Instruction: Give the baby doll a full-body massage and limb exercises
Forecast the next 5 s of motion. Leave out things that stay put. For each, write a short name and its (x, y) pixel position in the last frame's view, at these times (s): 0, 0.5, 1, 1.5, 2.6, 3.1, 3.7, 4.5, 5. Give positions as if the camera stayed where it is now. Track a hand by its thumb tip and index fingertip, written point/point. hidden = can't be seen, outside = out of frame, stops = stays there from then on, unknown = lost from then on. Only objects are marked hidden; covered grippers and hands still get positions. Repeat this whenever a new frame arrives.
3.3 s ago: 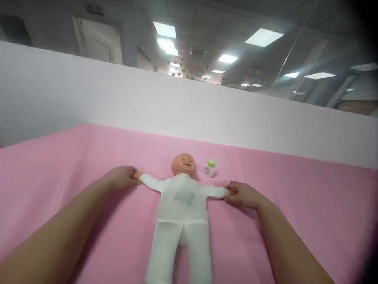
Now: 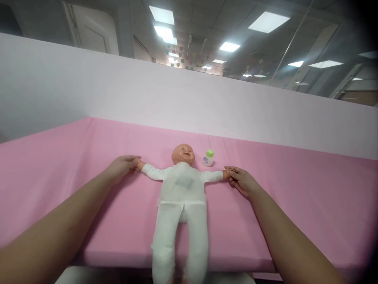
left hand: (141, 162)/(141, 159) (142, 159)/(140, 162) (142, 162)/(142, 159) (140, 159)/(139, 164) (141, 163)/(140, 162) (140, 159)/(139, 164) (141, 163)/(141, 161) (144, 166)/(146, 160) (165, 180)/(172, 173)
right hand: (228, 171)/(227, 168) (228, 171)/(230, 174) (227, 173)/(226, 169) (230, 169)/(228, 173) (227, 173)/(225, 172) (227, 171)/(229, 176) (225, 175)/(227, 175) (224, 172)/(223, 169) (208, 178)/(207, 169)

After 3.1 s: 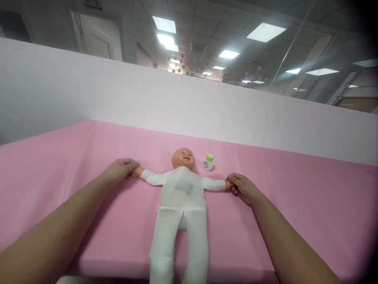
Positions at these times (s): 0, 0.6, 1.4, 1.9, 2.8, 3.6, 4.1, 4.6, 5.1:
left hand: (140, 162)/(138, 168) (141, 167)/(141, 165) (144, 169)/(145, 164) (165, 185)/(172, 177) (155, 167)/(153, 163) (153, 164)/(152, 166) (165, 187)/(169, 179) (157, 167)/(156, 166) unknown
right hand: (228, 176)/(229, 181) (226, 180)/(228, 180) (225, 177)/(223, 173) (208, 183)/(208, 173) (222, 170)/(226, 163) (224, 167)/(226, 163) (206, 191)/(205, 183) (219, 170)/(222, 162) (216, 175)/(220, 163)

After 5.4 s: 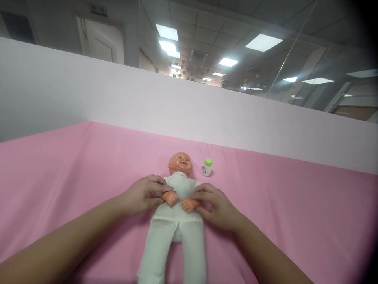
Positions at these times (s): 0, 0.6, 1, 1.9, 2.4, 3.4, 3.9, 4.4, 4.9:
left hand: (163, 201)/(174, 191) (151, 169)/(148, 172) (159, 185)/(163, 178) (149, 171)/(147, 170) (162, 197)/(170, 188) (149, 167)/(149, 166) (163, 201)/(168, 193) (143, 172)/(135, 169) (142, 175)/(133, 171)
right hand: (198, 208)/(191, 199) (218, 177)/(221, 170) (211, 189)/(212, 178) (221, 178)/(221, 175) (205, 199)/(203, 188) (219, 180)/(219, 172) (199, 208)/(193, 197) (220, 180)/(224, 174) (219, 183)/(223, 177)

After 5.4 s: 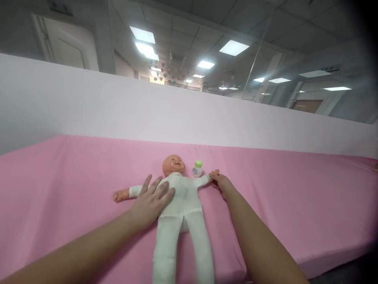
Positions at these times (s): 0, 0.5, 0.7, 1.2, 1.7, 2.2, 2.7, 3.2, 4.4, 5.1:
left hand: (162, 201)/(174, 191) (169, 253)/(179, 230) (164, 212)/(172, 200) (170, 219)/(179, 204) (171, 224)/(181, 219) (163, 201)/(174, 195) (176, 238)/(186, 231) (163, 198)/(173, 190) (162, 198)/(172, 191) (170, 223)/(182, 215)

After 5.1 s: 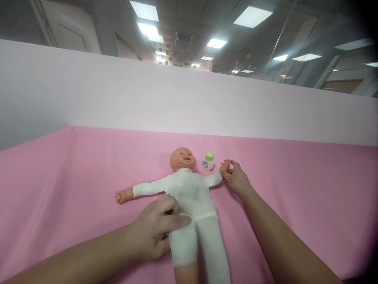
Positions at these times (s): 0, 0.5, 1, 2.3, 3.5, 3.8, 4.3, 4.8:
left hand: (179, 231)/(194, 223) (169, 197)/(180, 188) (180, 232)/(196, 225) (179, 230)/(193, 226) (177, 219)/(177, 224) (181, 242)/(199, 239) (173, 251)/(194, 227) (172, 191)/(161, 199)
right hand: (221, 169)/(228, 161) (201, 182)/(194, 172) (223, 171)/(227, 164) (222, 169)/(229, 162) (223, 169)/(225, 166) (223, 171)/(228, 167) (219, 170)/(223, 165) (192, 187)/(193, 184)

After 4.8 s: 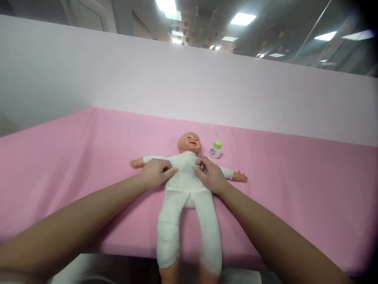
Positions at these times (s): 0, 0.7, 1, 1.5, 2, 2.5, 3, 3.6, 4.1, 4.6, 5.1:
baby doll with white cloth body: (186, 180) (178, 172) (179, 173) (178, 172) (180, 174) (181, 173) (179, 173) (178, 173) (182, 174) (179, 172) (179, 172)
left hand: (177, 169)/(167, 175) (169, 157)/(163, 151) (170, 157)/(162, 148) (171, 162)/(170, 148) (172, 168)/(180, 162) (175, 171)/(180, 167) (170, 165)/(178, 156) (156, 145)/(152, 137) (180, 169)/(187, 159) (162, 149)/(161, 141) (161, 146)/(160, 141)
right hand: (196, 168)/(198, 166) (196, 205)/(183, 176) (183, 215)/(174, 210) (199, 180)/(192, 171) (193, 175)/(186, 163) (190, 177)/(188, 161) (191, 189)/(185, 176) (173, 235)/(171, 228) (197, 169)/(192, 157) (188, 207)/(180, 196) (176, 240)/(170, 231)

